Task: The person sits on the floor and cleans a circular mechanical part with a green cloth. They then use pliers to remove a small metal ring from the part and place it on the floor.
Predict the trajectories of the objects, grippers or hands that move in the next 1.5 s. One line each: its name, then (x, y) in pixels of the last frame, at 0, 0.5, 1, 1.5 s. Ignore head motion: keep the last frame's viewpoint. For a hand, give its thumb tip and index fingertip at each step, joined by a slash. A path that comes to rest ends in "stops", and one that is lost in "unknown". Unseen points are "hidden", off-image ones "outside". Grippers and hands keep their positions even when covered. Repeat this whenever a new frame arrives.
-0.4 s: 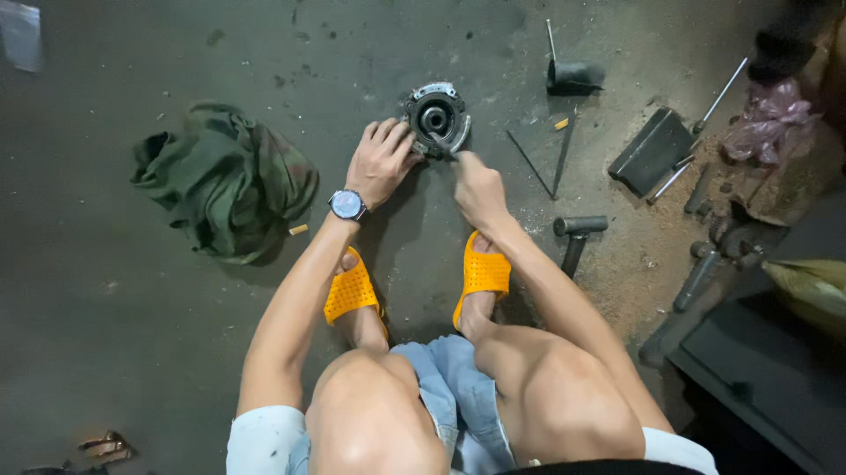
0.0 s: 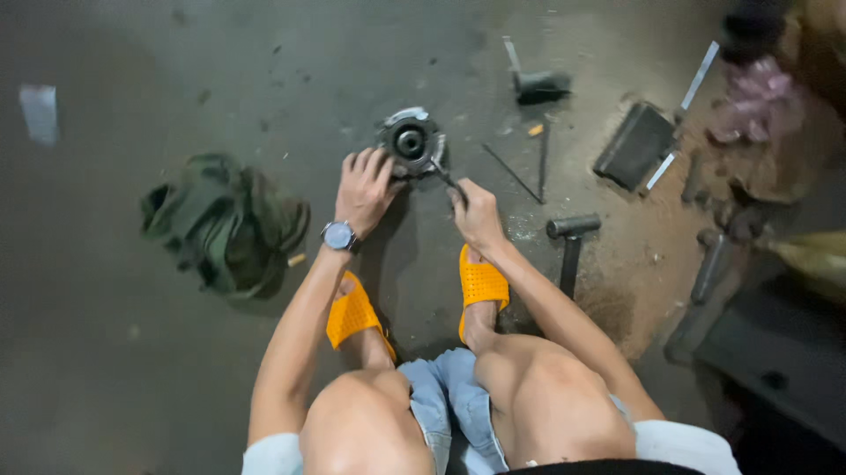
black-handled pliers: (448, 181) (558, 164) (528, 80) (618, 140)
circular metal clutch part: (411, 142) (407, 94) stops
left hand: (401, 182)/(392, 157) (350, 116)/(346, 102) outside outside
right hand: (453, 192)/(455, 197) (555, 183)/(559, 180) (522, 102)/(542, 77) (616, 138)/(631, 123)

